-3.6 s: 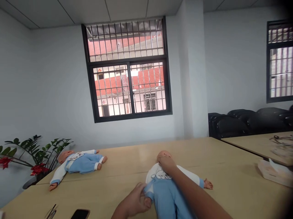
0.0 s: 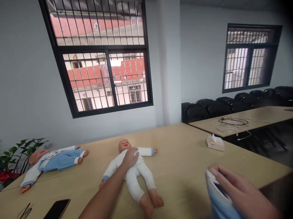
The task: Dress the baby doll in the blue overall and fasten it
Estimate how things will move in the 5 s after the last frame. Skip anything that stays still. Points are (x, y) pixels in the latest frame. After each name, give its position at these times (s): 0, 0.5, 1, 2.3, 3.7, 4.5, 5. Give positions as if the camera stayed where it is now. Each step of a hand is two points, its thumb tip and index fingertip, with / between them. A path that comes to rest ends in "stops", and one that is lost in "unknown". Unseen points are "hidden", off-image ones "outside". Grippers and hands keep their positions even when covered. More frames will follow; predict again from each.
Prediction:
blue doll overall: hidden (168, 165) (139, 139) (141, 182) (141, 185) (146, 194) (153, 213)
left hand: (139, 152)/(139, 150) (153, 187)/(142, 161) (116, 141)/(114, 137) (132, 175)/(130, 166) (132, 180)/(134, 179) (135, 185)/(140, 182) outside/(151, 212)

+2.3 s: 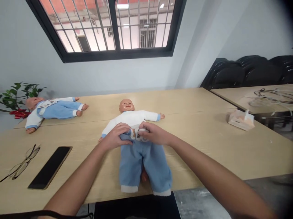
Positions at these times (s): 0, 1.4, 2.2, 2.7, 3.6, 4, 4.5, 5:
blue doll overall: (143, 155) (143, 159) (148, 171) (153, 192) (149, 182) (140, 176) (130, 181) (125, 176)
left hand: (133, 145)/(132, 134) (133, 152)/(136, 146) (136, 160)/(142, 153) (141, 201)/(150, 186) (135, 188)/(140, 180) (118, 175)/(116, 165) (117, 165)/(111, 153) (114, 160)/(105, 151)
right hand: (138, 132)/(141, 133) (139, 147)/(139, 145) (145, 172)/(139, 164) (148, 185)/(149, 189) (122, 141)/(128, 142) (122, 149)/(125, 146) (122, 148)/(124, 143) (124, 145)/(126, 139)

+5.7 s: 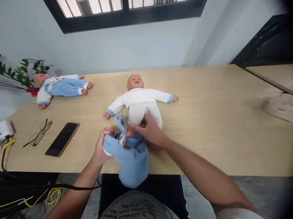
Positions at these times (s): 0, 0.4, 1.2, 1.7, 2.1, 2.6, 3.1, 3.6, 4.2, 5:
blue doll overall: (130, 156) (133, 158) (131, 157) (137, 134) (140, 121) (142, 125) (147, 132) (144, 135) (144, 133) (149, 131)
left hand: (117, 140)/(112, 138) (118, 141)/(109, 137) (122, 140)/(117, 130) (118, 140)/(111, 133) (122, 151)/(118, 147) (129, 132)/(122, 118) (145, 126)/(144, 119) (138, 121)/(137, 119) (143, 121)/(141, 119) (148, 137)/(151, 125)
right hand: (131, 125)/(134, 119) (130, 127)/(131, 119) (128, 126)/(130, 121) (146, 115)/(147, 119) (149, 98)/(150, 94) (150, 112)/(148, 110) (159, 116)/(161, 117) (151, 134)/(158, 131) (155, 127)/(152, 119) (155, 120)/(150, 119)

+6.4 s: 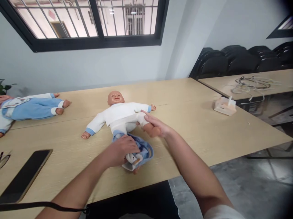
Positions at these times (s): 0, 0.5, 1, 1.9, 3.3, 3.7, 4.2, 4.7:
blue doll overall: (138, 152) (135, 151) (132, 144) (134, 142) (136, 137) (137, 136) (135, 134) (134, 130)
left hand: (133, 154)/(139, 154) (132, 147)/(132, 140) (123, 135)/(121, 140) (127, 140)/(123, 144) (126, 136)/(127, 130) (130, 138)/(128, 130) (130, 135)/(126, 128) (130, 143)/(131, 139)
right hand: (145, 116)/(139, 112) (141, 125)/(135, 115) (134, 131)/(136, 118) (132, 129)/(136, 118) (134, 123)/(136, 117) (135, 122)/(135, 117) (137, 121)/(135, 117) (143, 115)/(142, 112)

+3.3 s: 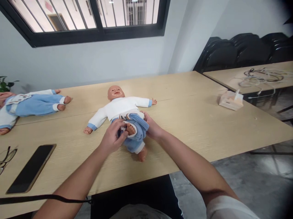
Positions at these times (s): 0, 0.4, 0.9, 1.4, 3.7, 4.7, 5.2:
blue doll overall: (136, 133) (138, 132) (135, 130) (135, 126) (134, 126) (129, 125) (131, 122)
left hand: (127, 132)/(128, 126) (131, 134)/(128, 126) (131, 131)/(127, 124) (130, 139)/(131, 135) (118, 135)/(118, 130) (122, 137)/(122, 126) (115, 123)/(114, 123)
right hand: (135, 118)/(137, 113) (136, 118)/(136, 113) (137, 117)/(136, 113) (144, 111)/(143, 108) (105, 203)/(113, 188) (151, 137)/(154, 139) (147, 163)/(157, 165)

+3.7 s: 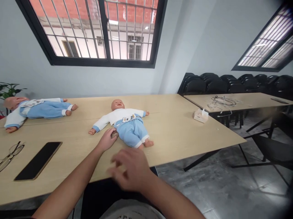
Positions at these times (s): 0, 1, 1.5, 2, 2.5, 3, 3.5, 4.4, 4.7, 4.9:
blue doll overall: (130, 129) (127, 127) (128, 127) (127, 133) (125, 132) (121, 132) (120, 134) (118, 135) stops
left hand: (118, 135)/(118, 131) (121, 135)/(121, 128) (115, 126)/(114, 127) (121, 147)/(116, 137) (112, 150)/(108, 138) (126, 165)/(128, 157) (107, 163)/(105, 154) (102, 165)/(100, 157) stops
right hand: (115, 161)/(119, 157) (144, 131)/(146, 134) (140, 145)/(146, 147) (119, 170)/(120, 167) (136, 130)/(135, 127) (132, 128)/(131, 128) (136, 125)/(130, 128) (135, 126)/(135, 129) (130, 135)/(130, 133) (131, 136)/(131, 135)

